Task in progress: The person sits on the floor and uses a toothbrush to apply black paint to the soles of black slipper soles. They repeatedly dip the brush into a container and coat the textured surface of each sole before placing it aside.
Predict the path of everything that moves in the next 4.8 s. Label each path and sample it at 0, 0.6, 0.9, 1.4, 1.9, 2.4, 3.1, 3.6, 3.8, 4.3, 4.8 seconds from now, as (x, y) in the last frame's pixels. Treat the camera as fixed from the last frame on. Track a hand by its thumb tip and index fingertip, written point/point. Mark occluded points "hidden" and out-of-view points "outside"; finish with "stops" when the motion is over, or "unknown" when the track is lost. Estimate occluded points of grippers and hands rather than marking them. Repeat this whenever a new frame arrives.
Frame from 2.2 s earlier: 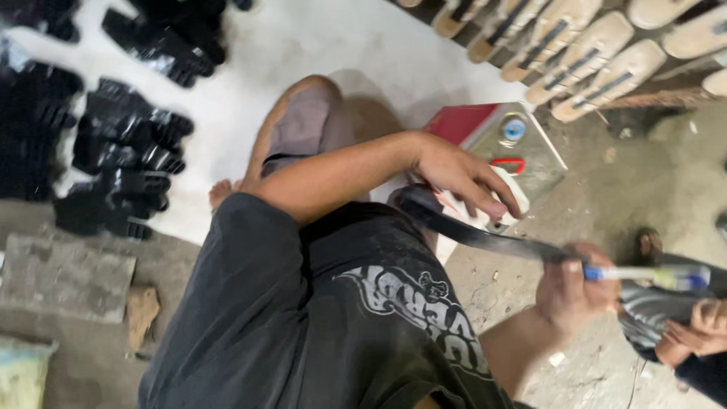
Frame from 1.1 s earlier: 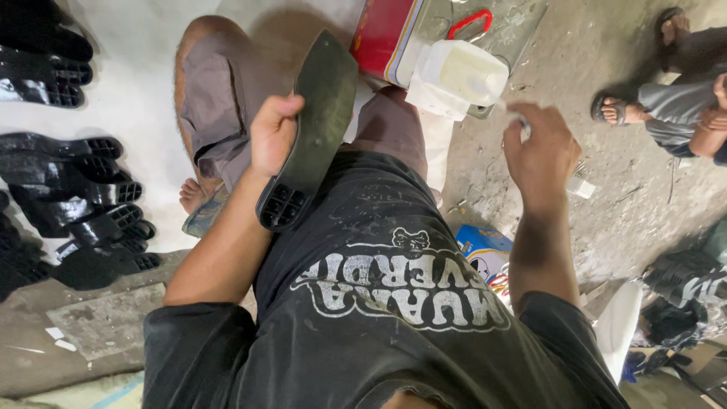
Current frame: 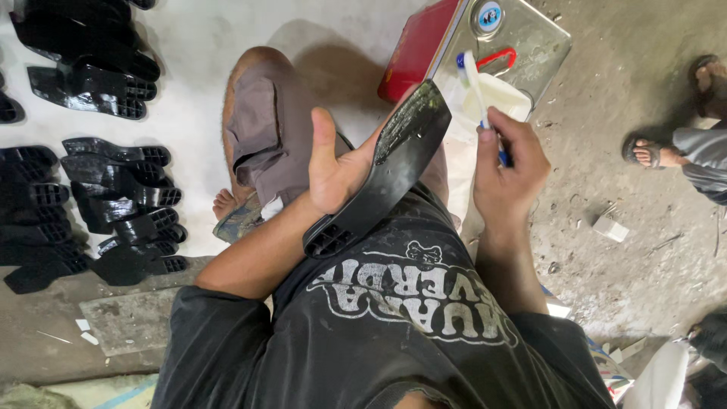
black slipper sole: (386, 170) (379, 157) (388, 163) (379, 136) (402, 134) (390, 124) (385, 126) (401, 95) (442, 90) (395, 78) (415, 76)
white and blue toothbrush: (482, 105) (432, 176) (485, 124) (434, 174) (427, 170) (410, 174) (450, 133) (475, 177) (496, 163) (520, 122) (463, 182)
left hand: (309, 111)/(420, 104) (284, 104)/(407, 94) (290, 104)/(415, 111) (295, 94)/(394, 88) (323, 103)/(415, 107) (293, 111)/(394, 81) (278, 91)/(391, 71) (347, 105)/(405, 64) (425, 168)/(438, 110) (382, 132)/(392, 107) (390, 148)/(406, 110)
right hand: (481, 134)/(484, 117) (454, 180)/(453, 173) (497, 147)/(497, 133) (460, 177)/(458, 169) (440, 177)/(441, 170) (427, 178)/(425, 170) (460, 160)/(458, 151) (427, 193)/(434, 170) (451, 179)/(455, 164) (528, 126)/(527, 119) (475, 191)/(476, 179)

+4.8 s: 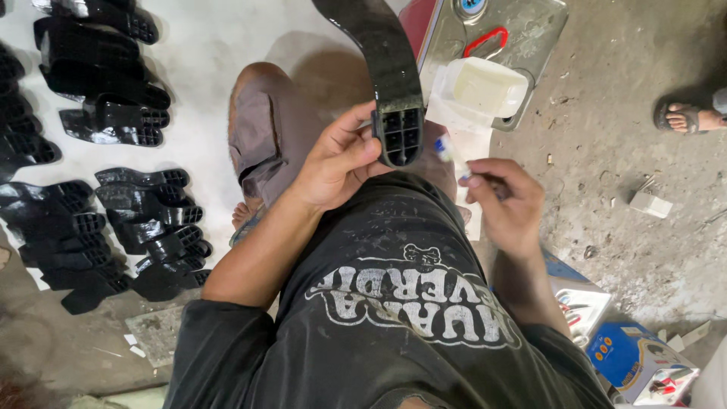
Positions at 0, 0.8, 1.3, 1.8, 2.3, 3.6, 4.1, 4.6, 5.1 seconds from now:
black slipper sole: (389, 66) (283, 105) (329, 198) (302, 169) (189, 92) hidden hidden hidden hidden
white and blue toothbrush: (460, 168) (457, 144) (421, 179) (427, 130) (465, 108) hidden hidden hidden hidden
white plastic container: (486, 89) (486, 89) (486, 89) (486, 89) (486, 89) (491, 76) (491, 66) (487, 69) hidden
pale cardboard piece: (457, 115) (457, 115) (457, 115) (457, 115) (457, 115) (457, 115) (465, 105) (473, 182) (538, 122)
left hand: (372, 144)/(386, 102) (370, 182)/(364, 106) (357, 156)/(350, 135) (378, 160)/(350, 114) (175, 110)/(180, 73) (427, 133)/(433, 127) (447, 141)/(454, 135) (448, 184)/(448, 179) (524, 103)/(522, 80)
right hand: (473, 176)/(474, 163) (464, 148)/(470, 145) (444, 173)/(446, 170) (440, 150)/(439, 141) (477, 125)/(478, 113) (480, 101)/(506, 37) (477, 93)/(507, 35) (472, 95)/(497, 38) (574, 130)/(627, 98)

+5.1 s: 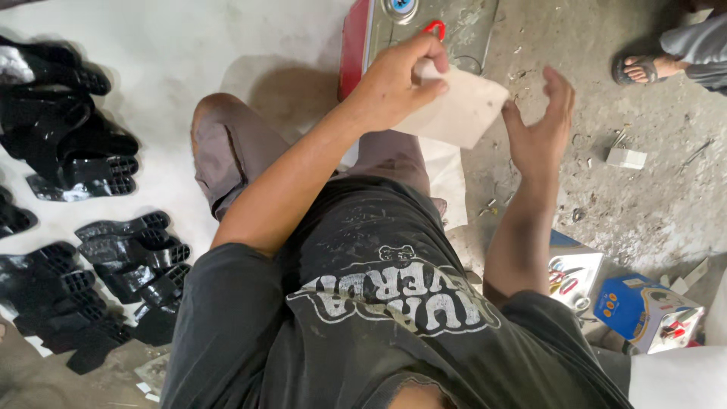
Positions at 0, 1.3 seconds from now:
pale cardboard piece: (457, 107) outside
red and silver metal tin: (423, 32) outside
left hand: (440, 91)/(435, 70) outside
right hand: (504, 110)/(544, 72) (529, 35)/(528, 27)

